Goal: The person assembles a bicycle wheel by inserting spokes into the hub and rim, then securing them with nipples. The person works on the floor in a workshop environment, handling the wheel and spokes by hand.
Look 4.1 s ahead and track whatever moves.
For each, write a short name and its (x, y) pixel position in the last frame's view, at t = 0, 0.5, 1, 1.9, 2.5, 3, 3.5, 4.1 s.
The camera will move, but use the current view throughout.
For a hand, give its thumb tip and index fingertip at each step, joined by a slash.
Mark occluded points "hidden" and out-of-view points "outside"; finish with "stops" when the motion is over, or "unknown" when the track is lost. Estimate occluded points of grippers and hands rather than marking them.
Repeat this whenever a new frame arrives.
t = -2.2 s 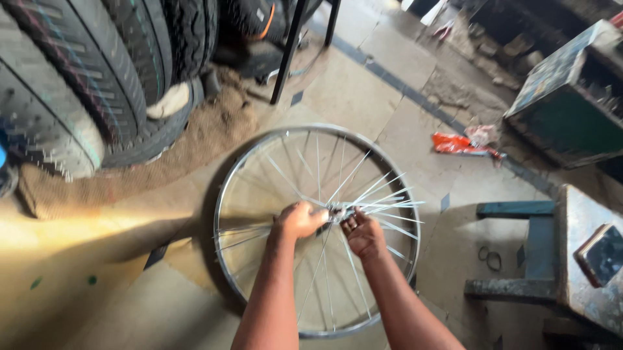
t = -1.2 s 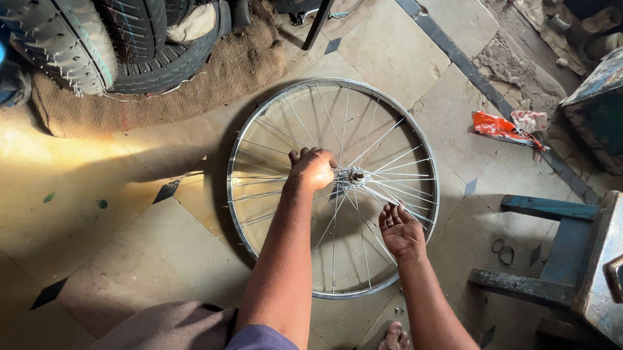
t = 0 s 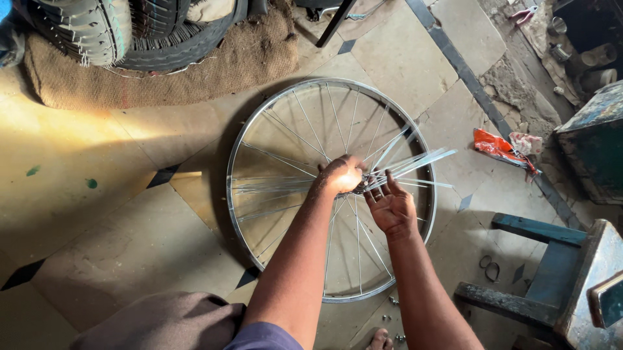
silver spoked bicycle wheel: (333, 189) (328, 186) (333, 182) (344, 182) (351, 186) (350, 184) (348, 183) (344, 181)
left hand: (358, 169)/(362, 167) (366, 169)/(377, 162) (324, 172)/(328, 163) (293, 174)/(290, 167) (363, 190)/(365, 172) (348, 180)/(345, 173) (347, 178)/(345, 171) (355, 182)/(352, 172)
right hand: (392, 177)/(386, 173) (387, 180)/(378, 179) (394, 241)/(390, 237) (386, 235)/(383, 231) stops

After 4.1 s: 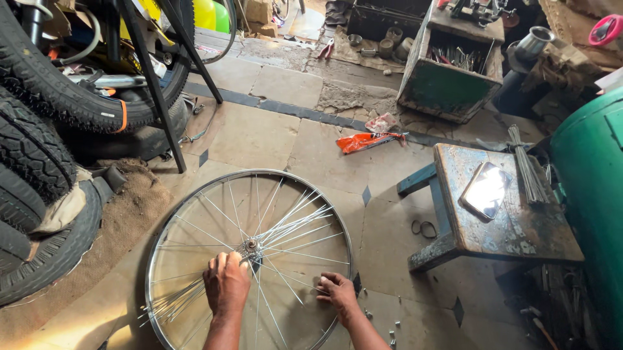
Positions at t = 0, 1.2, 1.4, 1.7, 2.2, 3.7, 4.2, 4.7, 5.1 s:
left hand: (247, 264)/(238, 259) (238, 270)/(235, 271) (231, 274)/(231, 275) (225, 276)/(223, 273) (224, 279)/(222, 276) (226, 278)/(224, 282) (245, 271)/(234, 280) (244, 276)/(237, 282) (256, 281)/(249, 284)
right hand: (324, 278)/(322, 275) (323, 280)/(321, 276) (325, 278)/(323, 275) (324, 276)/(323, 270) (321, 279)/(319, 274) (284, 240)/(286, 240) (276, 274)/(278, 284) stops

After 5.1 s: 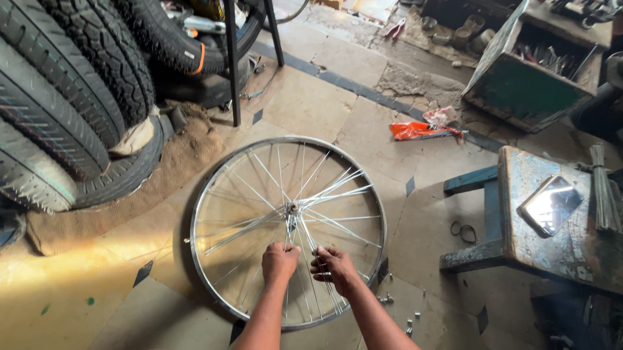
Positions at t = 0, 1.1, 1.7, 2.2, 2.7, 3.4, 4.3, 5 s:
left hand: (299, 246)/(292, 248) (299, 244)/(295, 247) (303, 242)/(295, 248) (303, 242)/(299, 248) (306, 236)/(304, 243) (296, 250)/(285, 250) (302, 251)/(299, 257) (307, 245)/(311, 250)
right hand: (319, 249)/(316, 255) (307, 257)/(308, 256) (301, 260)/(303, 262) (316, 261)/(321, 260) (321, 254)/(315, 251) (310, 264)/(311, 269) (321, 252)/(321, 249) (354, 292)/(386, 278)

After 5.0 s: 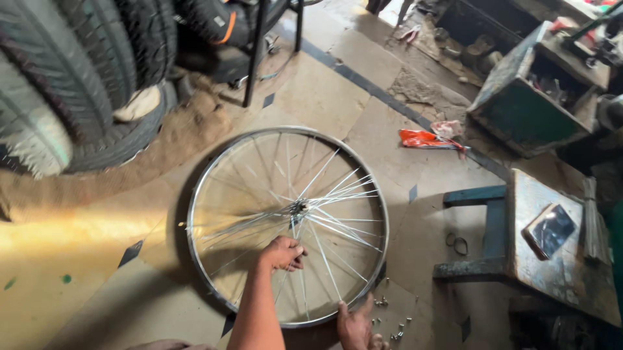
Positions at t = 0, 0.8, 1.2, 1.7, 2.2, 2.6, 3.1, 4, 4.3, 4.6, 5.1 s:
silver spoked bicycle wheel: (288, 224) (287, 218) (289, 220) (287, 212) (286, 214) (283, 217) (285, 215) stops
left hand: (301, 248)/(304, 255) (318, 241)/(320, 240) (320, 250)/(321, 244) (317, 241)/(315, 229) (335, 263)/(337, 260) (346, 285)/(347, 275) (344, 283)/(346, 267) (352, 285)/(353, 284) (354, 283)/(355, 283) stops
right hand: (341, 302)/(373, 292) (370, 283)/(368, 285) (364, 287)/(369, 287) (348, 288)/(354, 285) (350, 285)/(355, 283) (367, 292)/(373, 280) (371, 294)/(375, 280) (363, 316)/(364, 310) (370, 303)/(368, 299) (369, 295)/(369, 291) (366, 294)/(366, 289)

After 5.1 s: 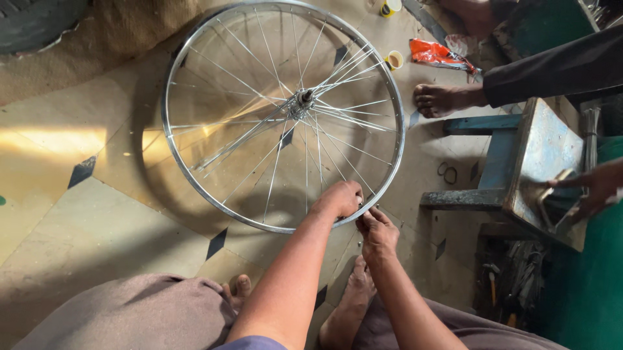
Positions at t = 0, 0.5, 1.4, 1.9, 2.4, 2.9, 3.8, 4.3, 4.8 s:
right hand: (366, 212)/(366, 206) (365, 212)/(365, 207) (363, 213)/(363, 210) (372, 207)/(372, 203) (370, 209)/(380, 200) (364, 208)/(367, 204) (366, 205)/(368, 201) (367, 206)/(369, 202) (372, 205)/(377, 195)

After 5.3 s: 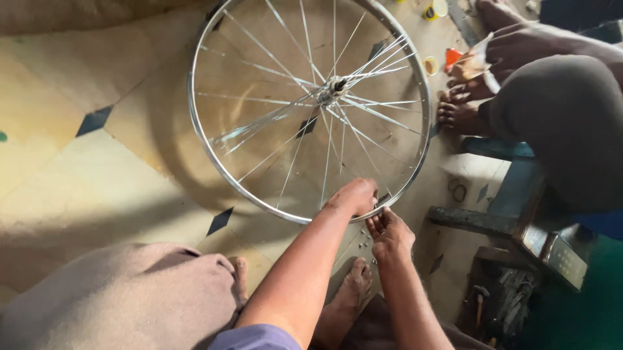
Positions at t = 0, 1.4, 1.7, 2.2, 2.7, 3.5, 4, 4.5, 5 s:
silver spoked bicycle wheel: (311, 102) (320, 103) (320, 103) (325, 106) (322, 108) (318, 103) (318, 102) (314, 103) (311, 108)
left hand: (373, 202)/(373, 199) (372, 204)/(367, 199) (367, 205)/(362, 202) (362, 209)/(360, 206) (356, 211)/(358, 207) (352, 187)/(344, 179) (341, 177)/(344, 173) (331, 183)/(332, 177) (315, 215)/(316, 209)
right hand: (388, 210)/(385, 211) (397, 209)/(379, 209) (391, 213)/(378, 216) (365, 237)/(375, 235) (366, 235)/(369, 236) (366, 219)/(360, 219) (349, 219)/(346, 216) (351, 218)/(345, 214) (356, 219)/(353, 216)

